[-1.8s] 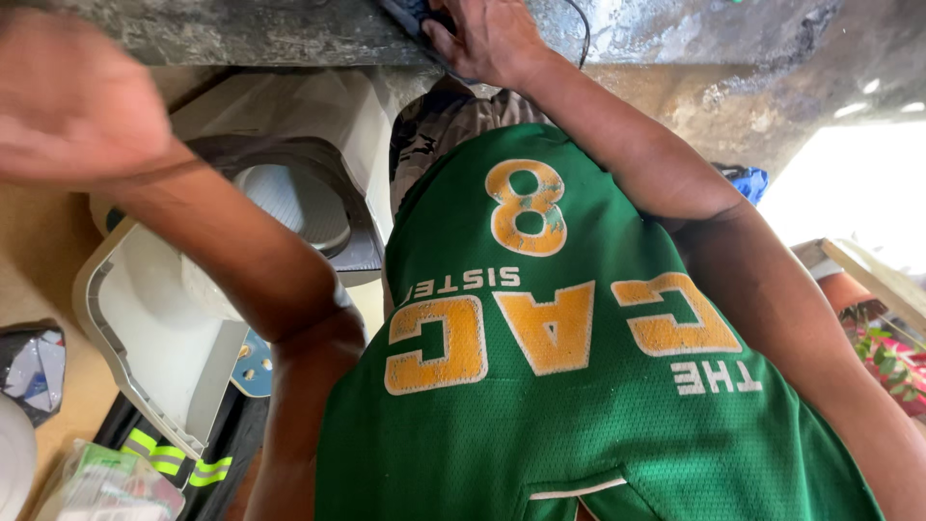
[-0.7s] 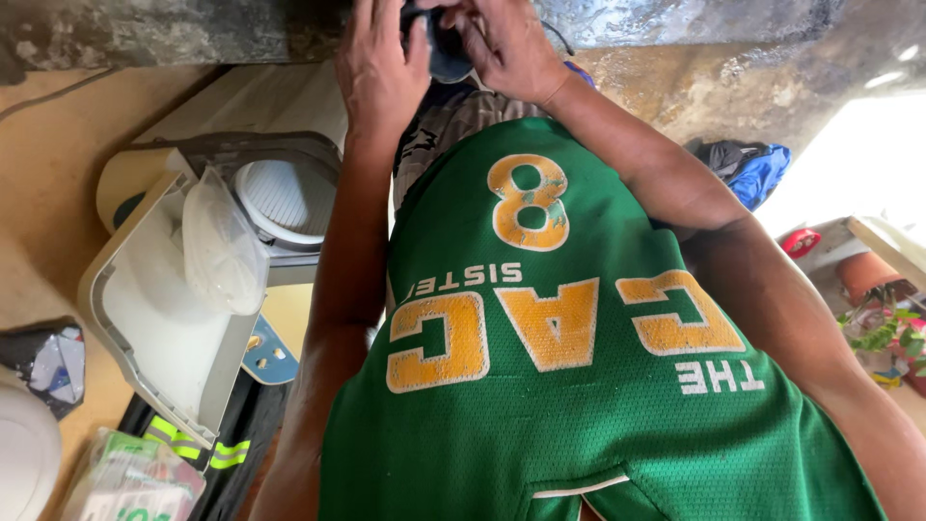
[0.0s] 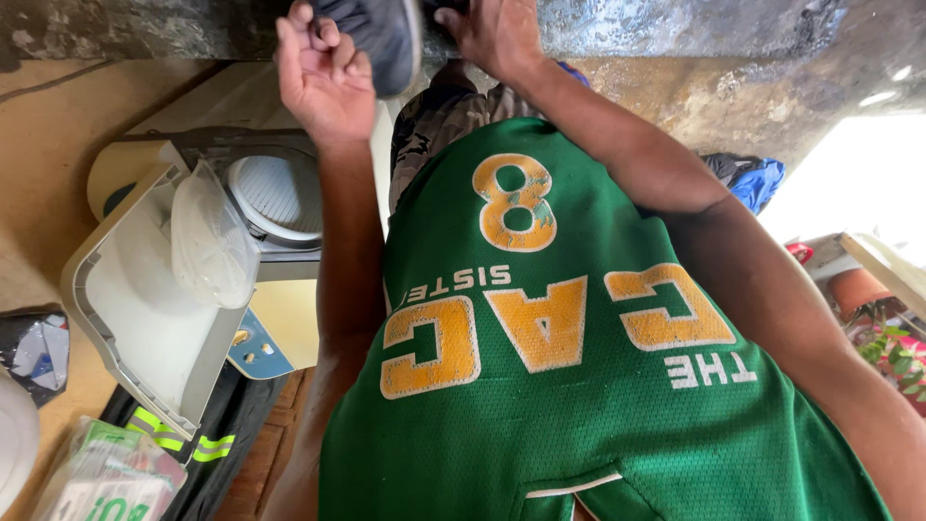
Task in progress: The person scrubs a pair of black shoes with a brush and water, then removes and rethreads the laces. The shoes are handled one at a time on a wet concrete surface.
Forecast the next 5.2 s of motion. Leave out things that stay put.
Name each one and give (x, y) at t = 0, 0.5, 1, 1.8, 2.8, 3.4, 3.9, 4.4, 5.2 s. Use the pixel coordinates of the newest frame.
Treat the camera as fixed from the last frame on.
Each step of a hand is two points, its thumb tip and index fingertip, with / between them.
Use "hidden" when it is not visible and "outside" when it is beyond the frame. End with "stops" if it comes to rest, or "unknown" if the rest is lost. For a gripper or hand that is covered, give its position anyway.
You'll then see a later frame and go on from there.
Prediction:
black sneaker with white sole: (376, 29) (389, 43) (394, 18) outside outside outside outside outside outside
black shoelace: hidden hidden (316, 25) hidden outside outside outside outside outside
left hand: (289, 30)/(305, 12) (368, 36)/(361, 31) (273, 61)/(283, 58) outside outside outside outside outside outside
right hand: (437, 16)/(462, 8) (398, 53)/(433, 14) outside outside outside outside outside outside outside

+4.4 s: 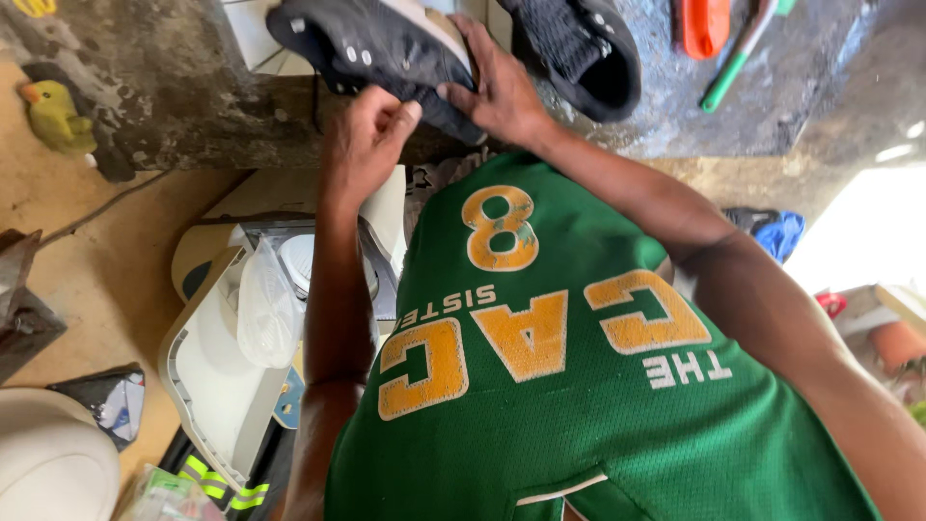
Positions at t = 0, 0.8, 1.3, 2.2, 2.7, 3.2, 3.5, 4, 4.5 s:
black sneaker with white sole: (382, 55) (419, 46) (438, 48) (441, 79) (447, 90) (454, 102) (457, 116) (477, 120) (489, 108)
black shoelace: (315, 98) (319, 65) (317, 63) (496, 105) (514, 111) (321, 89) (380, 96) (509, 112) (497, 133)
left hand: (417, 108)/(399, 123) (417, 96)/(427, 85) (415, 29)/(379, 17) (405, 43)/(389, 32) unknown
right hand: (441, 92)/(455, 22) (430, 101)/(432, 65) (458, 74)/(472, 101) (539, 163)/(550, 187) (560, 201)/(543, 203) (542, 141)/(546, 119) (485, 121)/(476, 103) (531, 84)/(452, 72) (536, 96)/(480, 60)

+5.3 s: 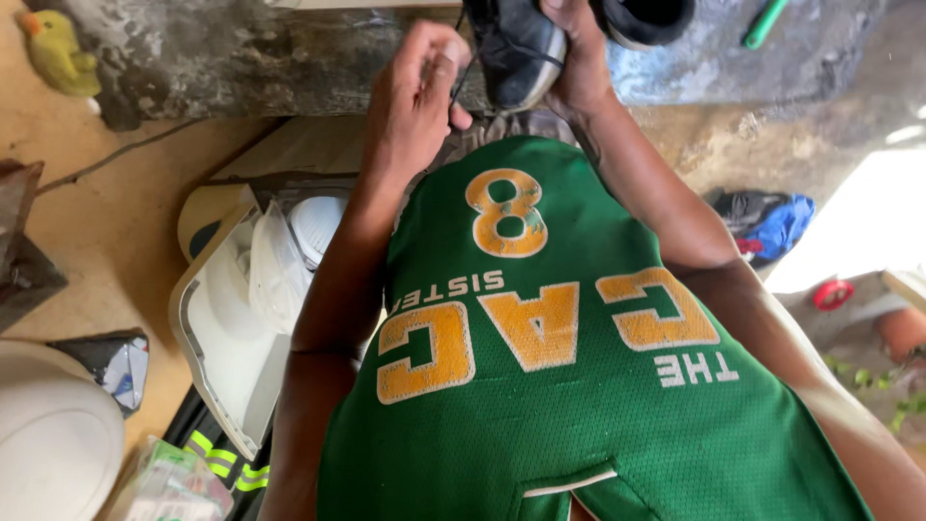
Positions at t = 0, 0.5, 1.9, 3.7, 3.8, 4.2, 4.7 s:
black sneaker with white sole: (517, 39) (498, 41) (516, 8) (476, 55) (475, 52) (481, 31) (479, 29)
black shoelace: (470, 65) (492, 59) (463, 128) hidden hidden outside outside
left hand: (451, 46)/(456, 43) (457, 51)/(461, 61) (375, 233)/(384, 250) unknown
right hand: (552, 4)/outside (527, 13)/(489, 11) outside (517, 27)/(458, 41) (521, 26)/(459, 38) (518, 11)/(462, 18) outside

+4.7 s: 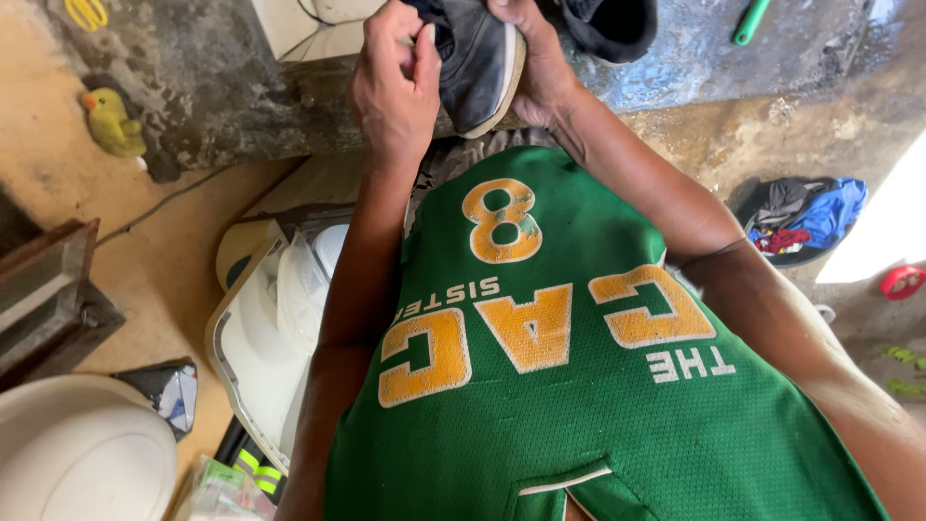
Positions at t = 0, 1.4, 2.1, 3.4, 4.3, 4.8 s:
black sneaker with white sole: (470, 51) (474, 32) (495, 45) (464, 60) (468, 66) (478, 84)
black shoelace: (321, 20) (378, 61) (390, 68) (352, 68) (421, 81) (426, 108)
left hand: (430, 31)/(409, 16) (370, 99)/(361, 89) (357, 117)/(346, 120) (349, 116)/(334, 93) (439, 54)/(430, 34) (445, 79)/(435, 88)
right hand: (503, 7)/(452, 17) outside outside (510, 7)/(447, 21) (504, 10)/(434, 34) (518, 54)/(456, 57)

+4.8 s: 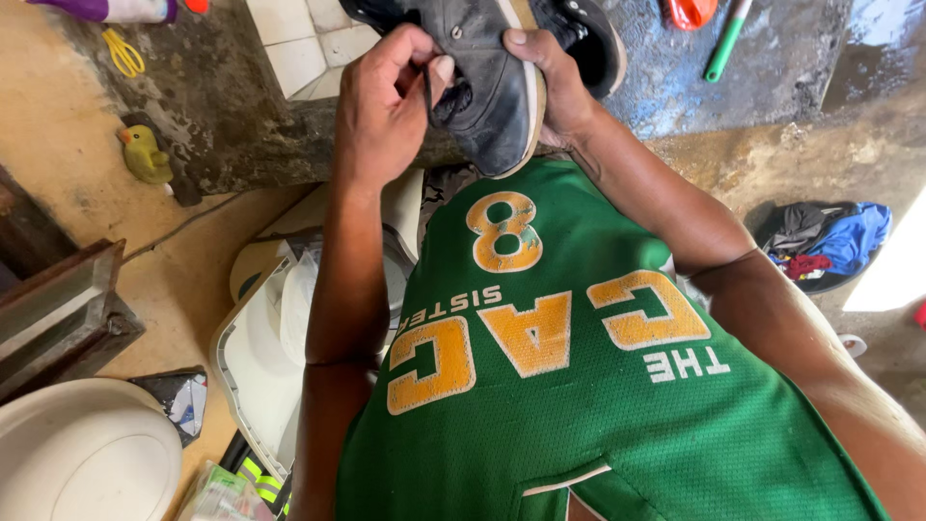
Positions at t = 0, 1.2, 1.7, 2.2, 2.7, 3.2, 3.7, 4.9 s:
black sneaker with white sole: (482, 69) (466, 40) (479, 29) (454, 47) (462, 49) (409, 46) (382, 58) (498, 45)
black shoelace: (430, 87) (420, 84) (356, 2) (308, 51) (332, 39) (292, 32) hidden (377, 133)
left hand: (447, 59)/(439, 69) (441, 65)/(427, 60) (416, 50)/(403, 42) (285, 35)/(269, 34) (349, 79)/(337, 57) (412, 103)/(403, 102) (430, 137)/(404, 155) (382, 165)/(374, 174)
right hand: (518, 37)/(462, 46) (511, 10)/(461, 26) outside/(471, 7) (496, 10)/(456, 25) (506, 13)/(458, 38) (452, 43)/(426, 58) (447, 43)/(423, 45) outside

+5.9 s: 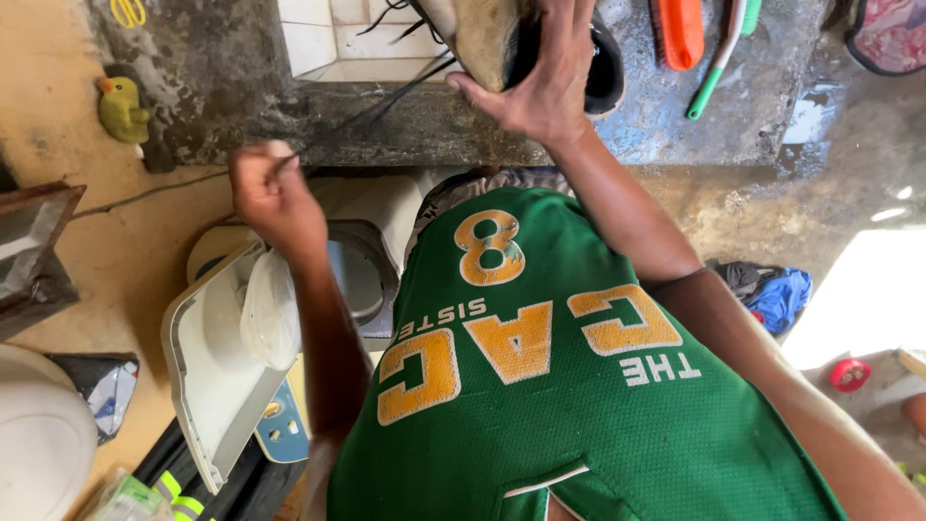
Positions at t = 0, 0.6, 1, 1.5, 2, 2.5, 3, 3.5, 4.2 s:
black sneaker with white sole: (477, 29) (455, 27) (414, 33) (483, 39) (486, 66) (475, 81) (461, 83) (455, 93) (417, 96)
black shoelace: (369, 111) (358, 123) (346, 135) (402, 133) (425, 95) (437, 64) (434, 92) (396, 124) hidden
left hand: (281, 146)/(279, 168) (241, 175)/(289, 174) (256, 181)/(284, 195) (331, 209)/(337, 191) (398, 139)/(396, 118) (414, 72)/(400, 75) (432, 101)/(415, 107) (403, 121)/(386, 113) (427, 143)/(419, 145)
right hand: (466, 81)/outside (464, 102)/(513, 5) (444, 118)/(475, 48) (506, 46)/outside (550, 15)/(468, 16) (530, 30)/(457, 31) (518, 46)/(471, 37) (502, 49)/(458, 46) (478, 62)/(445, 62)

